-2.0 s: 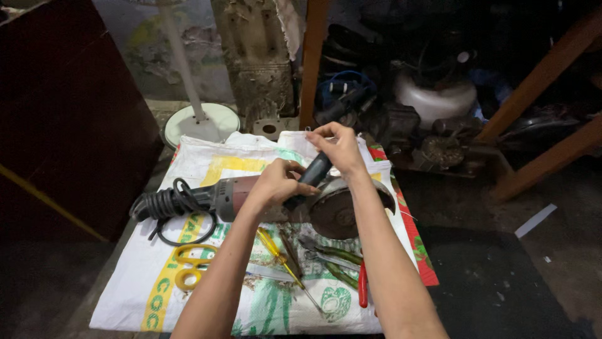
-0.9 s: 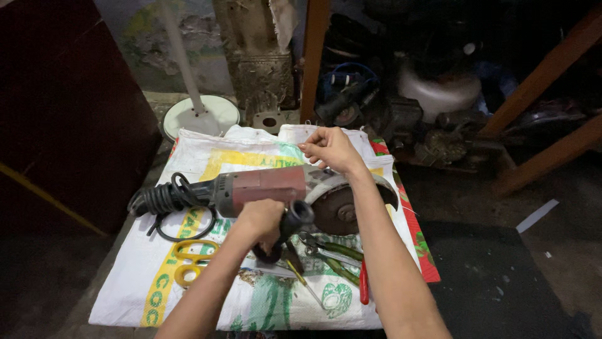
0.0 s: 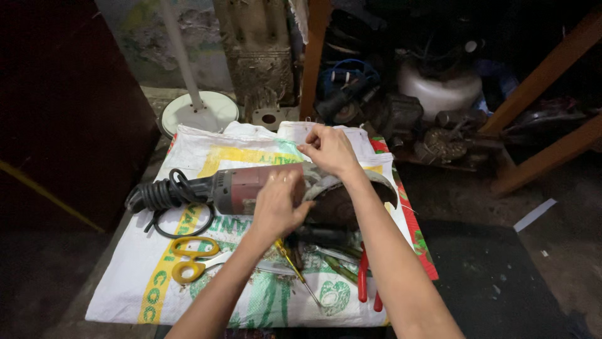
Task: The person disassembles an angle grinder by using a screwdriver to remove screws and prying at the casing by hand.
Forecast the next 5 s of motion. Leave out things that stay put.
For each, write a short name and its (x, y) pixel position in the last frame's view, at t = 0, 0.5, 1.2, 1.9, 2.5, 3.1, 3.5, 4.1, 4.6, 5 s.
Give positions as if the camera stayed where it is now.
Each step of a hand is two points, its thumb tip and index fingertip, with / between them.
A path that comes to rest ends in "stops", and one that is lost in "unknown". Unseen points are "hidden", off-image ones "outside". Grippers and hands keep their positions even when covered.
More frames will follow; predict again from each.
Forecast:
yellow screwdriver: (287, 258) (287, 258) (287, 258) (287, 258) (280, 228) (296, 220) (297, 263) (305, 147) (301, 130) (296, 140)
left hand: (311, 204)/(298, 175) (329, 206)/(314, 163) (332, 206)/(309, 157) (320, 201)/(305, 156) (321, 198)/(309, 155) (290, 143)/(304, 155) (301, 153)/(302, 158) (284, 146)/(301, 155) (305, 168)/(308, 165) (302, 166)/(302, 165)
right hand: (299, 146)/(311, 143) (324, 148)/(334, 162) (322, 149)/(333, 157) (314, 237)/(312, 228) (284, 246)/(282, 234) (301, 209)/(294, 194) (249, 291)/(248, 272) (308, 153)/(306, 149) (308, 90)/(305, 89) (304, 110)/(308, 116)

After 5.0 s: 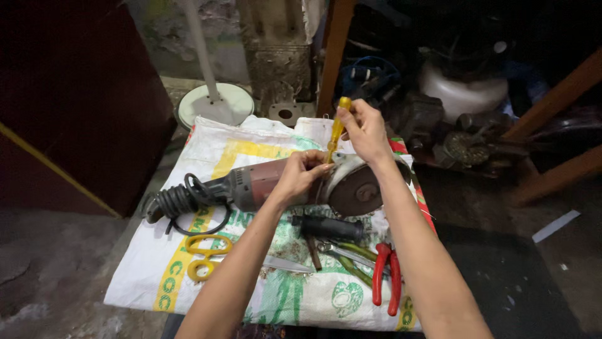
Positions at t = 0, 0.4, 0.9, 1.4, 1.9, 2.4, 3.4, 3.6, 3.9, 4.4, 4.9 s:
red and grey angle grinder: (271, 181) (271, 181) (271, 181) (271, 181) (280, 186) (274, 183) (295, 193) (295, 192) (301, 189) (297, 191) (282, 198)
black side handle: (330, 228) (330, 228) (330, 228) (330, 228) (330, 228) (330, 228) (330, 228) (330, 228) (330, 228) (351, 234) (357, 212)
yellow screwdriver: (334, 141) (344, 144) (332, 138) (335, 139) (355, 143) (353, 149) (361, 124) (365, 125) (369, 123) (366, 131) (356, 124)
left hand: (329, 166)/(329, 165) (336, 164)/(334, 162) (328, 157)/(330, 156) (327, 162)/(326, 160) (309, 200)/(293, 163) (305, 200)/(284, 159) (304, 210)/(304, 163) (306, 210)/(309, 158) (317, 211)/(313, 154) (339, 238)/(341, 231) (354, 215)/(356, 210)
right hand: (338, 110)/(340, 116) (342, 126)/(342, 125) (344, 130)/(344, 124) (332, 136)/(330, 135) (345, 129)/(354, 134) (346, 144)/(356, 145) (354, 114)/(364, 122) (357, 115)/(366, 122) (360, 114)/(370, 123) (355, 123)/(367, 130) (354, 109)/(353, 115)

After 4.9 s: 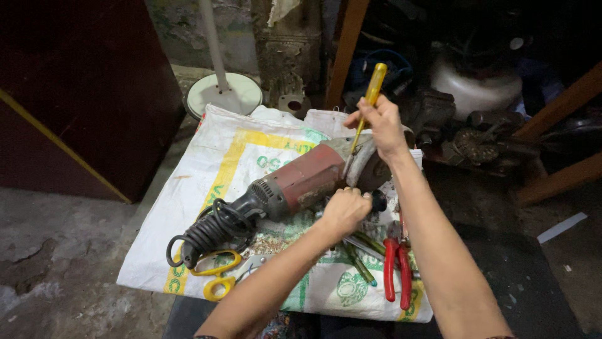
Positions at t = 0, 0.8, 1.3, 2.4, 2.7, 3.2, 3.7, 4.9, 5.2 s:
black side handle: (362, 202) (336, 206) stops
yellow screwdriver: (365, 113) (295, 120) (301, 119) (285, 125) (279, 123) (272, 122) (273, 126) (276, 135) (272, 135)
left hand: (359, 206)/(361, 201) (296, 154)/(297, 152) (304, 150)/(304, 148) (286, 159)/(288, 155) (281, 155)/(282, 151) (276, 155)/(275, 154) (277, 148)/(280, 146) (282, 147)/(284, 145) (279, 145)/(282, 142)
right hand: (363, 99)/(361, 104) (283, 116)/(289, 113) (290, 123)/(290, 116) (278, 117)/(284, 65) (271, 114)/(273, 66) (262, 117)/(265, 70) (260, 118)/(269, 83) (272, 65)/(283, 104) (254, 66)/(267, 106)

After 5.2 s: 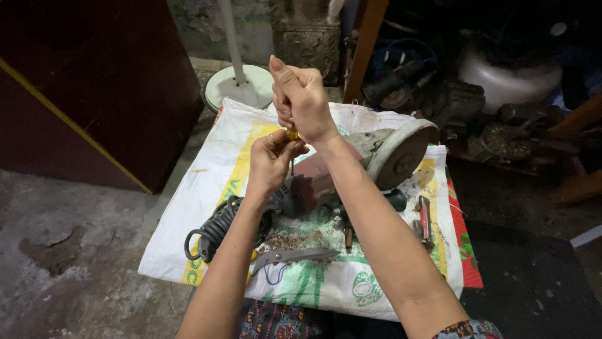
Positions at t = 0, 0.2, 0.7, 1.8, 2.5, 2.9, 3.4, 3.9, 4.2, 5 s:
yellow screwdriver: (293, 133) (293, 135) (293, 125) (295, 158) (298, 135) (296, 132) (295, 165) (298, 129) stops
left hand: (299, 142)/(302, 138) (299, 145)/(303, 140) (300, 144)/(301, 144) (297, 146)/(303, 140) (301, 146)/(308, 143) (299, 146)/(303, 146) (301, 148)/(308, 144) (303, 145)/(305, 146) (303, 136)/(309, 120) (321, 137)/(319, 119)
right hand: (278, 62)/(289, 104) (278, 66)/(297, 105) (284, 54)/(279, 82) (276, 43)/(278, 79) (308, 51)/(301, 87) (294, 52)/(297, 89) (294, 55)/(300, 86) (299, 50)/(307, 94) (294, 46)/(301, 90) (299, 48)/(306, 91)

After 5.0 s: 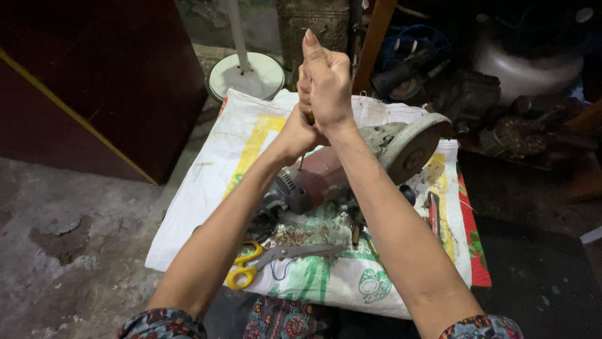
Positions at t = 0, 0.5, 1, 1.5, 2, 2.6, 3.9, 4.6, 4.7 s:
left hand: (332, 132)/(331, 113) (326, 119)/(328, 118) (322, 118)/(324, 125) (326, 123)/(325, 117) (328, 115)/(328, 115) (319, 122)/(316, 103) (321, 128)/(311, 118) (320, 128)/(309, 123) (322, 127)/(310, 123)
right hand: (313, 39)/(319, 85) (297, 40)/(307, 84) (293, 43)/(305, 88) (300, 35)/(300, 81) (292, 40)/(302, 83) (277, 48)/(293, 88) (289, 58)/(290, 79) (295, 54)/(306, 81) (296, 54)/(306, 82)

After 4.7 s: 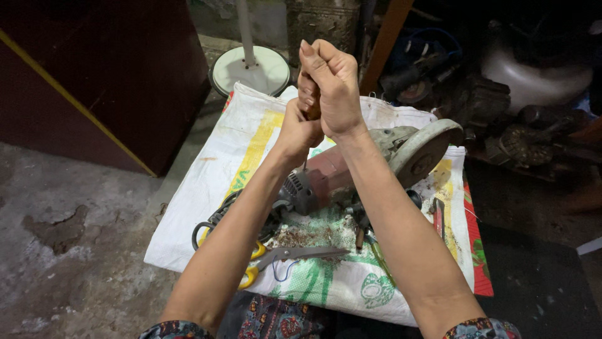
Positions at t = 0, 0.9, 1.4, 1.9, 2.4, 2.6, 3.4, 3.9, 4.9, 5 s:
yellow screwdriver: (310, 113) (310, 116) (309, 114) (311, 123) (309, 118) (305, 120) (317, 111) (315, 116) (318, 127) (338, 129)
left hand: (327, 124)/(316, 119) (325, 128)/(320, 121) (321, 114)/(321, 113) (331, 134)/(322, 125) (329, 107)/(322, 89) (324, 111)/(317, 94) (341, 119)/(339, 123) (337, 127)/(334, 114) (332, 156)/(333, 122) (322, 159)/(330, 121)
right hand: (306, 47)/(316, 77) (300, 47)/(309, 76) (293, 51)/(305, 80) (305, 38)/(310, 84) (297, 38)/(307, 85) (284, 43)/(301, 88) (331, 25)/(326, 77) (307, 23)/(314, 69) (322, 50)/(319, 91) (379, 56)/(360, 95)

